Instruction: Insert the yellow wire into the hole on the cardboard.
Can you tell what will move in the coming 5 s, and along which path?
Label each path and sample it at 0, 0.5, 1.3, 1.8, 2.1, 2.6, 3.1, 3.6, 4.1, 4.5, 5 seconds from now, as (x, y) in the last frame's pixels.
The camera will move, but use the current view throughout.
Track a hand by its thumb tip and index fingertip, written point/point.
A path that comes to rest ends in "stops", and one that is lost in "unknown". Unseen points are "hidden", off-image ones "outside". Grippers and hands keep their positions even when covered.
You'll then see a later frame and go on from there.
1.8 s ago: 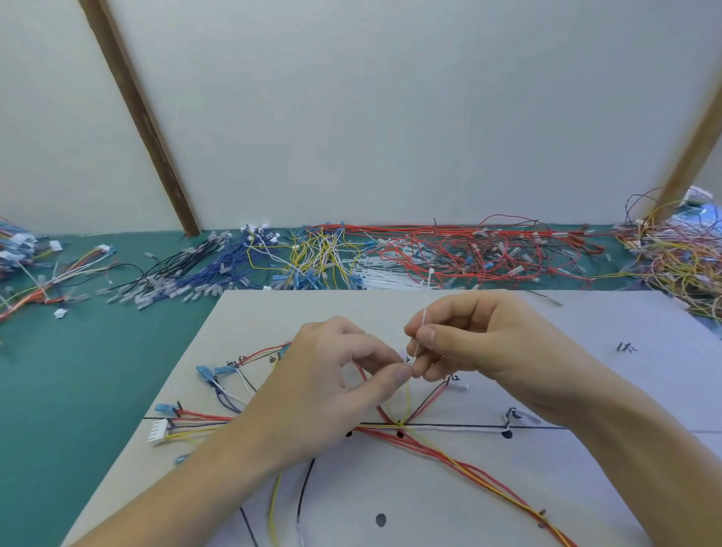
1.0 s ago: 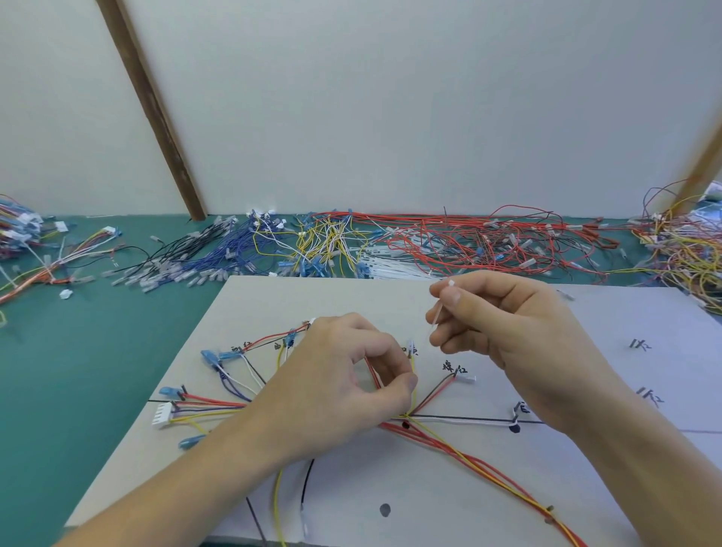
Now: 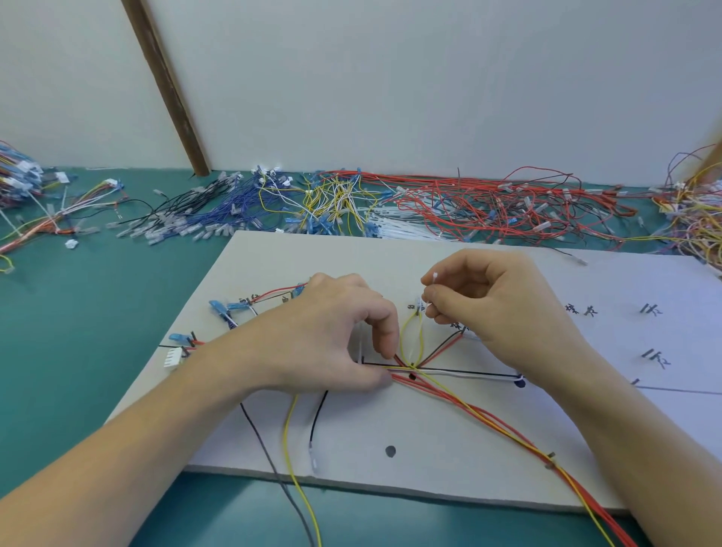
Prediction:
white cable tie: (430, 292) (424, 305) (422, 303) (415, 323) (415, 323) (413, 334) (409, 344) (406, 360) (405, 363) (399, 363) (406, 368)
left hand: (394, 375)/(389, 353) (397, 370)/(387, 358) (396, 363)/(418, 345) (395, 366)/(407, 355) (404, 372)/(405, 365) (421, 414)/(407, 385) (418, 377)/(400, 387) (419, 328)/(402, 341) (419, 326)/(403, 339) (422, 323)/(392, 340) (430, 334)/(395, 351)
right hand: (435, 292)/(431, 287) (425, 304)/(421, 301) (414, 312)/(419, 311) (409, 331)/(413, 336) (407, 331)/(418, 347) (406, 345)/(414, 356) (412, 366)/(408, 355) (411, 357)/(403, 349) (409, 355)/(403, 349) (404, 356)/(404, 352) (412, 356)/(412, 355)

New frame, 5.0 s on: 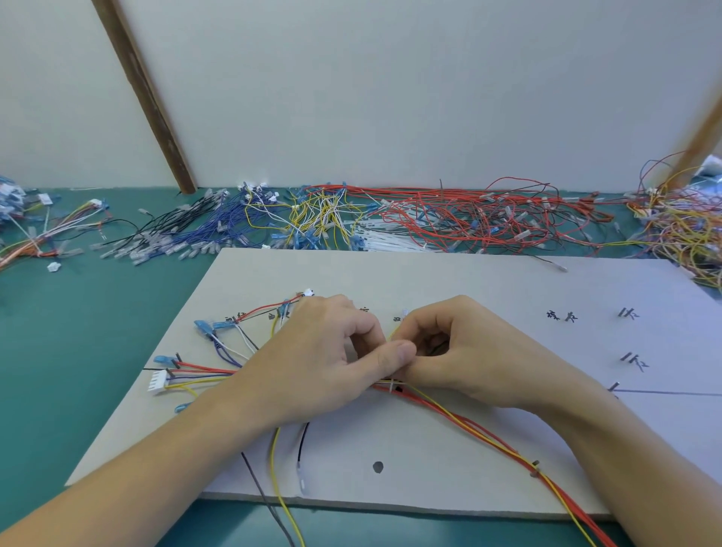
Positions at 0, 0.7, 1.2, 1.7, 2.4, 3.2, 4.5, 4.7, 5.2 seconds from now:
white cable tie: (391, 381) (394, 370) (394, 365) stops
left hand: (413, 347)/(381, 365) (396, 379)/(402, 350) (391, 381)/(405, 359) (388, 382)/(401, 360) (385, 376)/(400, 353) (385, 372)/(399, 348) (390, 378)/(402, 351) stops
right hand: (398, 369)/(397, 368) (400, 359)/(396, 364) (402, 355)/(389, 359) (400, 358)/(394, 354) (400, 357)/(393, 357) (398, 361)/(396, 357) (400, 356)/(393, 355) stops

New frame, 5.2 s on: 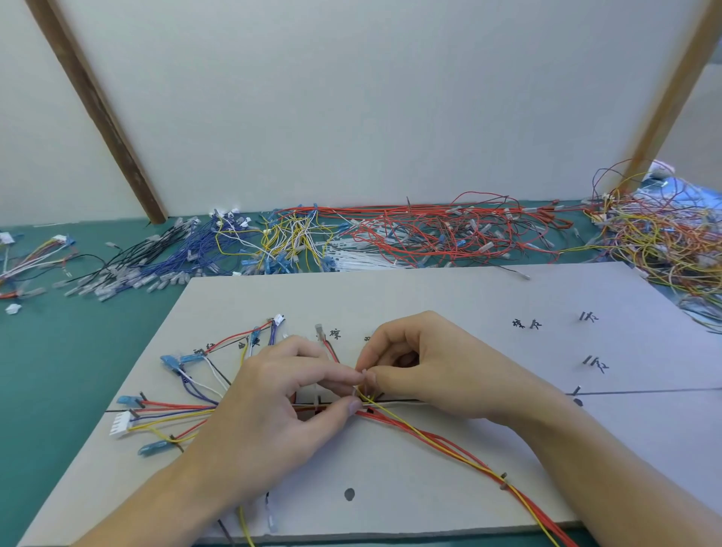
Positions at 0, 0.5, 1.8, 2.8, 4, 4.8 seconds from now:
left hand: (356, 401)/(370, 375) (343, 399)/(357, 382) (344, 390)/(364, 376) (346, 383)/(357, 368) (347, 388)/(368, 371) (345, 385)/(358, 368)

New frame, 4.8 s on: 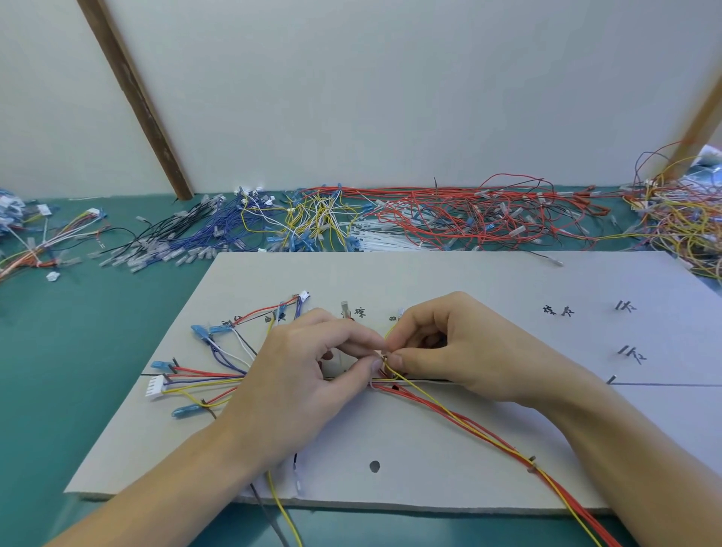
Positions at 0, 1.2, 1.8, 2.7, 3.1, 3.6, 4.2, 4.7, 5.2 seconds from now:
left hand: (372, 361)/(386, 345) (376, 366)/(387, 349) (377, 370)/(390, 351) (377, 376)/(390, 355) (382, 374)/(390, 351) (381, 374)/(392, 350) (384, 372)/(388, 354) (385, 370)/(393, 355) (377, 373)/(387, 360)

